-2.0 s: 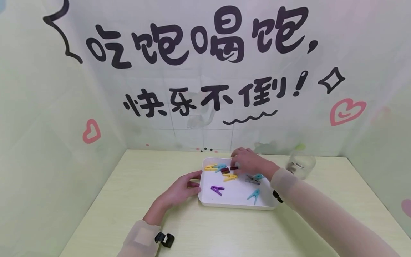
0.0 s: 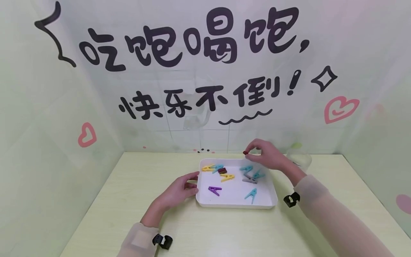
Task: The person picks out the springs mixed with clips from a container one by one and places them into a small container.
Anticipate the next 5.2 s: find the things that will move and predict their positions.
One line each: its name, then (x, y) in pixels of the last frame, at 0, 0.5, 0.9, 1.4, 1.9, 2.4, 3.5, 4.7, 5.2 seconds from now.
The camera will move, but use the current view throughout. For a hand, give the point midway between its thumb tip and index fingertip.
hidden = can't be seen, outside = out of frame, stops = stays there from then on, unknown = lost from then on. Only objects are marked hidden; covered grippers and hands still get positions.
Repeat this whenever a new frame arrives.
small dark red spring: (245, 153) (258, 148) (273, 146) (291, 148) (300, 153) hidden hidden hidden hidden
right hand: (240, 155) (252, 150) (266, 148) (283, 150) (293, 156) (294, 152) (263, 146) (226, 162) (219, 171)

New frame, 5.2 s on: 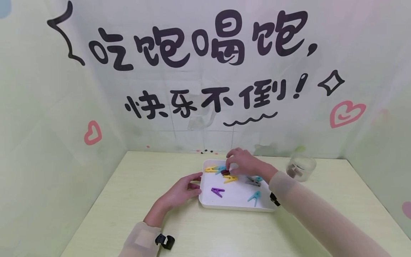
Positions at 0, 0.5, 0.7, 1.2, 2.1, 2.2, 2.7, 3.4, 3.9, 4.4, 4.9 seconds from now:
small brown spring: (226, 173) (226, 174) (226, 175) (229, 170) (250, 156) (252, 156) (270, 151) (298, 151) (306, 156) hidden hidden
right hand: (223, 172) (222, 175) (221, 176) (226, 171) (246, 159) (248, 158) (266, 154) (293, 154) (301, 159) (302, 156) (300, 151)

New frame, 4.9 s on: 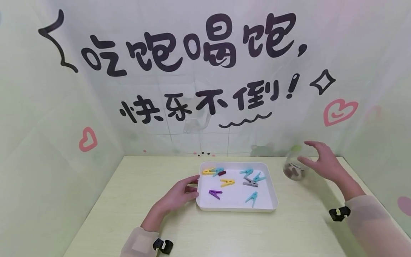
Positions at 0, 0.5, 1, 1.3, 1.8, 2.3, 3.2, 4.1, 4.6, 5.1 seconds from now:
small dark red spring: (222, 173) (222, 173) (222, 173) (222, 173) (222, 173) (222, 173) (222, 173) (223, 173) (229, 167) (234, 163)
right hand: (295, 150) (282, 147) (265, 148) (255, 149) (239, 154) (225, 161) (216, 174) (218, 175) (223, 169) (228, 165)

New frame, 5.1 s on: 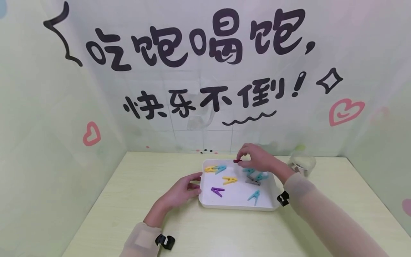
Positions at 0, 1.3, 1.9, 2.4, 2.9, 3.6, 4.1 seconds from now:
small dark red spring: (237, 161) (263, 153) (281, 151) (295, 151) (304, 154) hidden hidden
right hand: (231, 163) (258, 155) (275, 154) (289, 155) (298, 157) (302, 155) (303, 151)

